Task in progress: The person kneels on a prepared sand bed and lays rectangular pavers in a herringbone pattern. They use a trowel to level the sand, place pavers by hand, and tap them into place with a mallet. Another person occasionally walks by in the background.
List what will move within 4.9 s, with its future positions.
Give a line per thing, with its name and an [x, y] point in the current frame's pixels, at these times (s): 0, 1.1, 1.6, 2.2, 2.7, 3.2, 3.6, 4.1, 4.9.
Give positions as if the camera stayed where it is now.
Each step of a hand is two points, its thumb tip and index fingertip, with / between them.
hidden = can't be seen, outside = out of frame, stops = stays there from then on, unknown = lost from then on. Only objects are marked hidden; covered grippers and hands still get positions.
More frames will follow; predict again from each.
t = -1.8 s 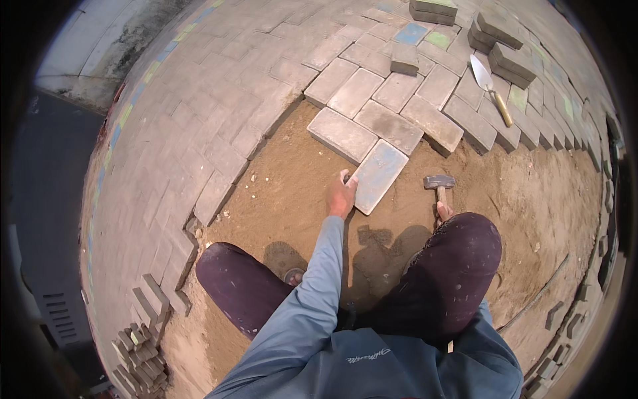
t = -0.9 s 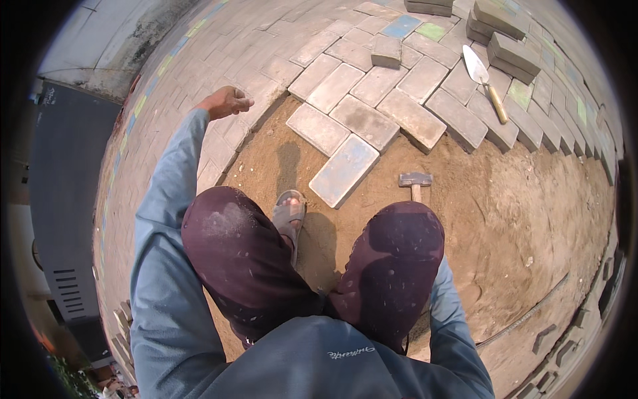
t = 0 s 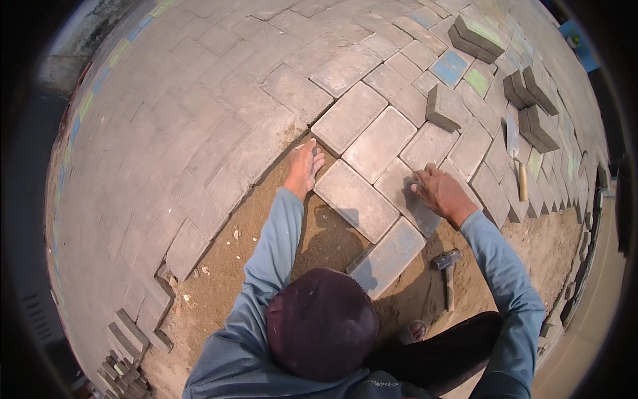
grey rectangular paver: [349, 118] [349, 117] [336, 125] [322, 146] [319, 147] [321, 141] stops
grey half paver: [445, 108] [445, 108] [445, 108] [445, 108] [445, 108] [445, 108] [438, 103] [378, 85] [360, 103]
left hand: [314, 139]/[311, 145] [311, 123]/[312, 130] [316, 134]/[311, 137] [301, 161]/[294, 161] [298, 170]/[278, 165] [318, 165]/[291, 148] [335, 154]/[312, 133] [333, 154]/[313, 133] [337, 154]/[318, 132]
right hand: [416, 188]/[421, 179] [380, 155]/[384, 139] [382, 155]/[384, 140] [383, 154]/[384, 139] [384, 154]/[386, 139] [381, 155]/[385, 141] [427, 109]/[452, 103] [379, 99]/[402, 67] [459, 113]/[467, 97]

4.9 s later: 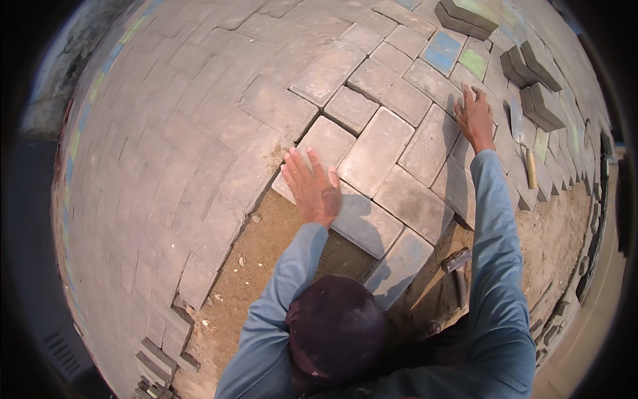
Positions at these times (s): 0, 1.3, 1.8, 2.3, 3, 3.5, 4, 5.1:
small sledge hammer with wooden handle: [459, 272] [462, 282] [390, 396] [368, 201] [294, 228] [278, 240] [273, 338] hidden
left hand: [334, 168]/[310, 147] [319, 181]/[292, 169] [314, 187]/[286, 180] [319, 187]/[289, 180] [330, 207]/[303, 196] [332, 206]/[302, 196] [346, 167]/[332, 134] [260, 243]/[250, 227]
right hand: [460, 104]/[468, 84] [466, 285]/[476, 278] [481, 219]/[478, 209] [408, 173]/[422, 169] [363, 185]/[380, 182] [358, 192]/[378, 189] [414, 223]/[417, 235] [480, 337]/[482, 343]

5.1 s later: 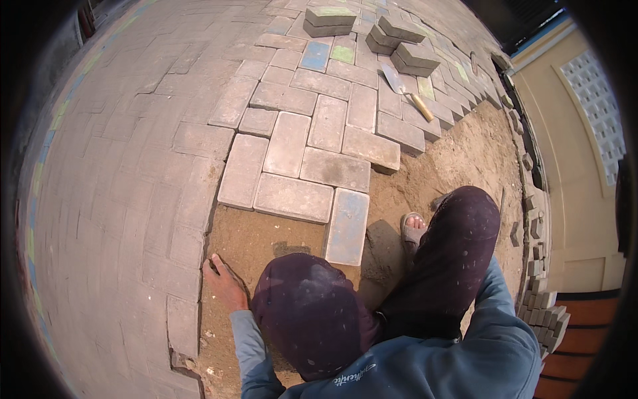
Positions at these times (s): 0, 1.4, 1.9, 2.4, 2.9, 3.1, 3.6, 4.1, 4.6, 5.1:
grey rectangular paver: [419, 56] [402, 55] [414, 90] [359, 175] [243, 243] [242, 236] [246, 232] [239, 231] [246, 230] [246, 230]
left hand: [223, 267]/[209, 255] [397, 395]/outside [315, 335]/[290, 334] [352, 174]/[319, 191] [204, 258]/[208, 245] [207, 248]/[208, 242] [212, 239]/[213, 244] [213, 237]/[212, 249] [241, 237]/[232, 242] [251, 242]/[244, 245]
right hand: [464, 260]/[470, 264] [415, 59]/[409, 41] [414, 93]/[418, 80] [360, 193]/[346, 146] [318, 166]/[310, 150] [317, 166]/[308, 152] [320, 166]/[312, 152] [328, 157]/[320, 144] [435, 200]/[435, 198] [427, 212]/[426, 212]

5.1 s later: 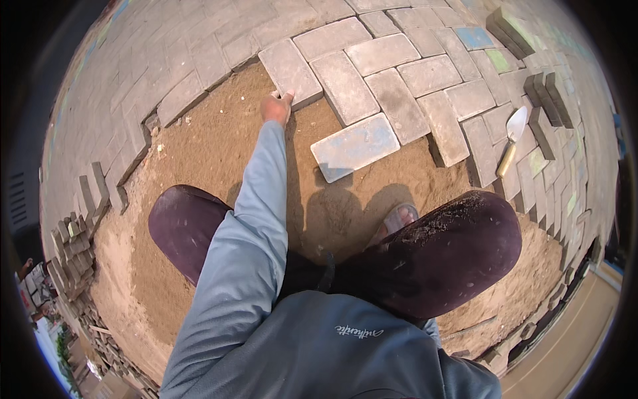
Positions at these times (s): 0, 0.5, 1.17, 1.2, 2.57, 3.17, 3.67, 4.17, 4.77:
small sledge hammer with wooden handle: hidden [445, 148] [306, 47] [305, 45] [400, 129] hidden hidden hidden hidden
left hand: [291, 92]/[285, 93] [295, 94]/[288, 93] [302, 93]/[289, 94] [302, 94]/[289, 94] [298, 100]/[288, 98] [430, 132]/[420, 107] [433, 132]/[424, 103] unknown
right hand: [435, 241]/[435, 242] [439, 170]/[438, 173] [316, 63]/[331, 62] [313, 61]/[329, 60] [405, 149]/[418, 145] [484, 239]/[490, 236] unknown

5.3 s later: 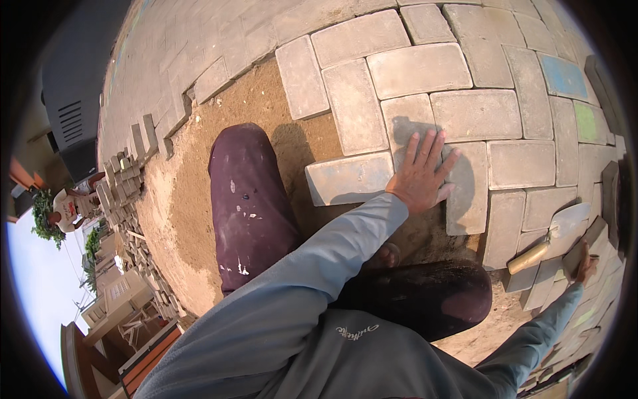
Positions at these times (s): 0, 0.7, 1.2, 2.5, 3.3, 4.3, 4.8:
small sledge hammer with wooden handle: hidden hidden hidden hidden hidden [440, 198] [364, 130]
grey rectangular paver: [586, 248] [454, 311] [269, 155] [296, 145] [306, 135] [298, 143] [298, 143]
left hand: [454, 191]/[458, 151] [449, 199]/[452, 169] [268, 123]/[287, 120] [300, 132]/[292, 131] [284, 127]/[284, 128] [289, 127]/[288, 128] [294, 131]/[284, 128]
right hand: [586, 244]/[588, 253] [473, 299]/[524, 284] [321, 157]/[283, 118] [338, 134]/[338, 109] [415, 312]/[425, 305] [418, 236]/[437, 225] [353, 167]/[375, 163]

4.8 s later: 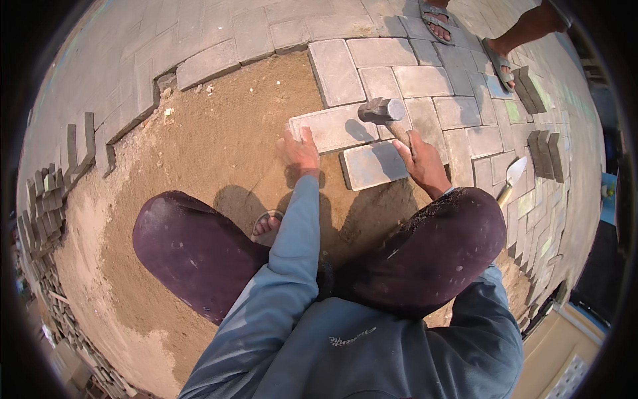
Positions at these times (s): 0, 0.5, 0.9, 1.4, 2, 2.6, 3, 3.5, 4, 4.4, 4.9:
small sledge hammer with wooden handle: [390, 121] [385, 132] [381, 129] [413, 212] hidden hidden hidden [438, 256] stops
green-topped rectangular paver: hidden hidden hidden [516, 99] [516, 99] [506, 95] [497, 131] [464, 234] [438, 241] [425, 194] [421, 185]
left hand: [305, 127]/[285, 128] [305, 131]/[287, 130] [304, 126]/[285, 129] [385, 169]/[373, 141] [379, 164]/[369, 138] [388, 166]/[375, 139] [378, 154]/[371, 131] [285, 115]/[290, 106] [300, 132]/[306, 123] [307, 146]/[314, 132] [384, 210]/[399, 192]
right hand: [396, 146]/[408, 143] [393, 151]/[405, 150] [391, 151]/[403, 151] [412, 251]/[415, 254] [437, 269]/[444, 264] [502, 100]/[514, 80] [489, 129]/[507, 106] [449, 256]/[489, 228] [442, 234]/[458, 235] [435, 183]/[444, 194] [408, 187]/[420, 200]

